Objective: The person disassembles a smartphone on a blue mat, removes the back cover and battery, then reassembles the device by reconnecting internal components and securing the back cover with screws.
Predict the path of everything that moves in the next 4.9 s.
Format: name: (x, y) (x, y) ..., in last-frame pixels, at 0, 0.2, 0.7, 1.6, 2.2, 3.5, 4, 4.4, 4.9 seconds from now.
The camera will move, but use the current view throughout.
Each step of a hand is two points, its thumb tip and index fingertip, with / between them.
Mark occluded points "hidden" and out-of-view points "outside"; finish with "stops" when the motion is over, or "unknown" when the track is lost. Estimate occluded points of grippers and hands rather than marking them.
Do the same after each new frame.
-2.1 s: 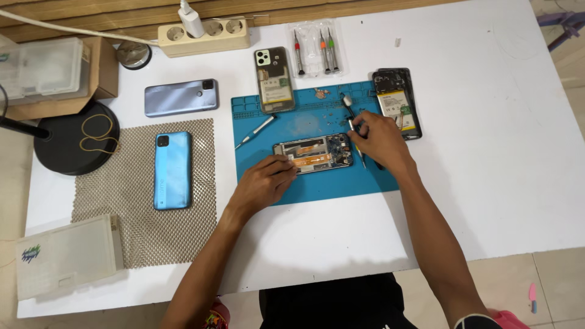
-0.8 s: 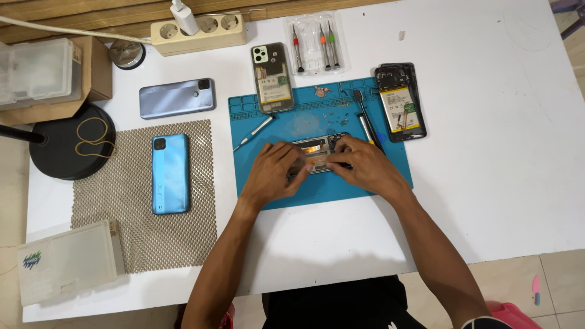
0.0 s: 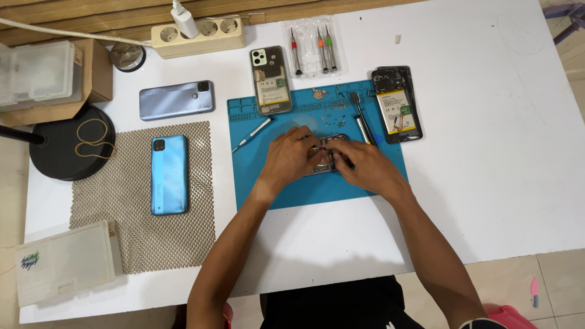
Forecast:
right hand: (337, 159)/(329, 147) (338, 158)/(327, 147) (341, 157)/(332, 146) (340, 158)/(329, 151) (342, 156)/(333, 149) (343, 161)/(328, 152) (342, 161)/(330, 151) (349, 168)/(329, 154) (348, 166)/(333, 153)

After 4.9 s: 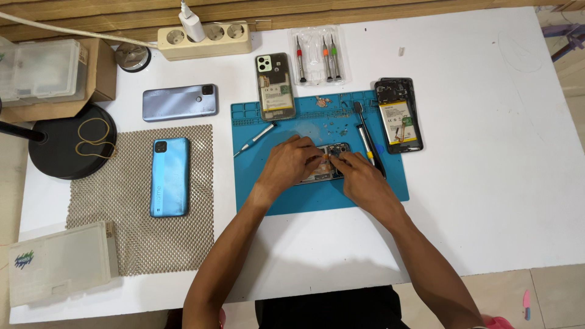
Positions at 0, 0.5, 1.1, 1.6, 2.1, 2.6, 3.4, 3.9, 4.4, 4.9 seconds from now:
left hand: (321, 160)/(317, 158) (321, 159)/(317, 158) (312, 163)/(313, 155) (313, 156)/(308, 142) (300, 162)/(301, 144) (299, 152)/(299, 145) (284, 157)/(294, 155) (288, 155)/(295, 153) (294, 158)/(297, 150) (298, 150)/(297, 140)
right hand: (349, 172)/(334, 159) (343, 174)/(333, 156) (348, 171)/(335, 156) (344, 172)/(331, 155) (334, 174)/(321, 151) (319, 171)/(317, 157) (373, 132)/(380, 123) (378, 136)/(414, 114) (376, 132)/(414, 115) (387, 120)/(406, 111)

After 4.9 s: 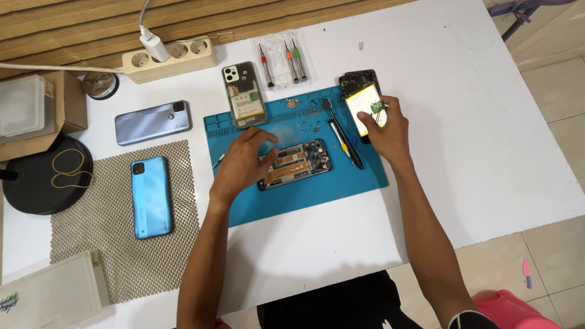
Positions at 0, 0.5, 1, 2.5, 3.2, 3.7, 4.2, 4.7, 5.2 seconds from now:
white and yellow battery: (367, 110) (309, 130) (298, 144) (284, 163) (281, 168) stops
black phone midframe: (357, 85) (357, 85) (357, 85) (357, 85) (357, 85) (357, 85) (361, 101) (335, 117) (311, 125)
small flex cable: hidden hidden hidden hidden (299, 151) (295, 150) (284, 149) (282, 145) (285, 139)
left hand: (274, 154)/(272, 144) (302, 142)/(295, 126) (293, 146)/(292, 127) (286, 175)/(290, 157) (312, 154)/(311, 144) (307, 152)/(306, 144) (294, 149)/(293, 140) (284, 148)/(289, 136) (288, 141)/(287, 128)
right hand: (358, 114)/(376, 103) (325, 131)/(319, 124) (316, 144)/(312, 142) (316, 173)/(321, 150) (329, 147)/(312, 135) (336, 135)/(329, 120) (349, 126)/(379, 99) (336, 134)/(352, 103) (327, 150)/(323, 122)

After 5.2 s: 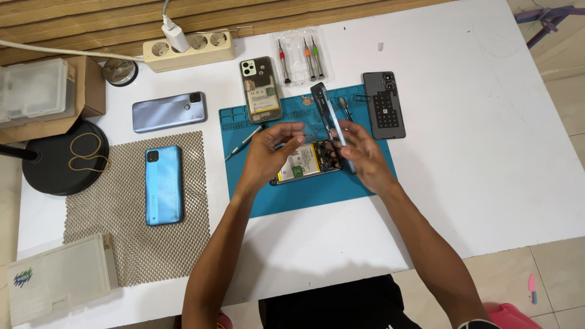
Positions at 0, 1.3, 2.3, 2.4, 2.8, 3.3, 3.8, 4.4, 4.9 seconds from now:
black phone midframe: (332, 123) (353, 139) (338, 151) (334, 154) (327, 151) (327, 127) (319, 149) (321, 181) (314, 164)
small flex cable: (300, 138) (306, 133) (304, 127) (303, 127) (296, 126) (297, 124) hidden hidden hidden
left hand: (303, 140)/(303, 127) (302, 139)/(306, 132) (298, 134)/(298, 128) (298, 133)/(300, 129) (290, 128)/(291, 123) (291, 129)/(288, 120) (319, 147)/(313, 137) (328, 168)/(325, 157) (315, 148)/(307, 141)
right hand: (342, 151)/(340, 123) (344, 146)/(333, 142) (314, 172)/(325, 176) (316, 174)/(323, 176) (332, 172)/(318, 157) (336, 151)/(328, 140) (334, 151)/(348, 116) (337, 150)/(331, 136) (344, 151)/(341, 145)

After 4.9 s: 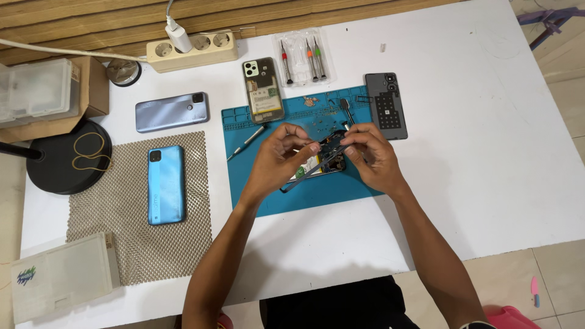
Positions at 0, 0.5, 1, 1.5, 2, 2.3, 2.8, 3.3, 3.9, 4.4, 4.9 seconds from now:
black phone midframe: (315, 163) (317, 155) (320, 151) (322, 152) (322, 154) (316, 156) (317, 147) stops
left hand: (316, 147)/(308, 140) (313, 144)/(314, 138) (317, 156)/(314, 147) (327, 152)/(321, 139) (325, 149)/(325, 145) (302, 136)/(300, 132) (310, 160)/(313, 151) (312, 165)/(319, 158) (312, 163)/(319, 152) (314, 163)/(322, 140) (311, 169)/(321, 138)
right hand: (345, 151)/(342, 144) (339, 157)/(338, 150) (330, 161)/(330, 149) (335, 153)/(334, 146) (332, 158)/(329, 146) (337, 156)/(333, 143) (343, 152)/(341, 144) (345, 151)/(343, 144) (343, 150)/(342, 143) (344, 147)/(343, 139) (345, 146)/(344, 138)

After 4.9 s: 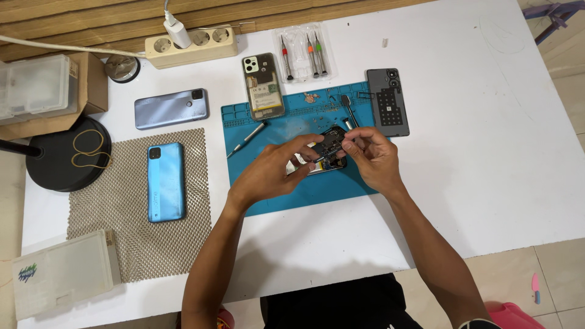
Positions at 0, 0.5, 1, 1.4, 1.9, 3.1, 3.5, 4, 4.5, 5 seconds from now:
black phone midframe: (317, 151) (310, 139) (304, 130) (303, 131) (305, 130) (306, 183) (304, 188) (304, 189) (305, 188) (314, 180)
left hand: (311, 170)/(321, 138) (307, 160)/(315, 137) (300, 161)/(319, 144) (293, 162)/(320, 140) (293, 159)/(310, 148) (294, 171)/(301, 170) (294, 170)/(301, 171) (296, 168)/(301, 167) (296, 167)/(293, 177) (302, 161)/(307, 170)
right hand: (345, 146)/(344, 138) (339, 149)/(338, 142) (337, 155)/(330, 148) (336, 156)/(330, 150) (334, 154)/(331, 149) (322, 170)/(321, 162) (321, 165)/(320, 158) (324, 165)/(321, 160) (334, 150)/(321, 155) (322, 169)/(320, 161)

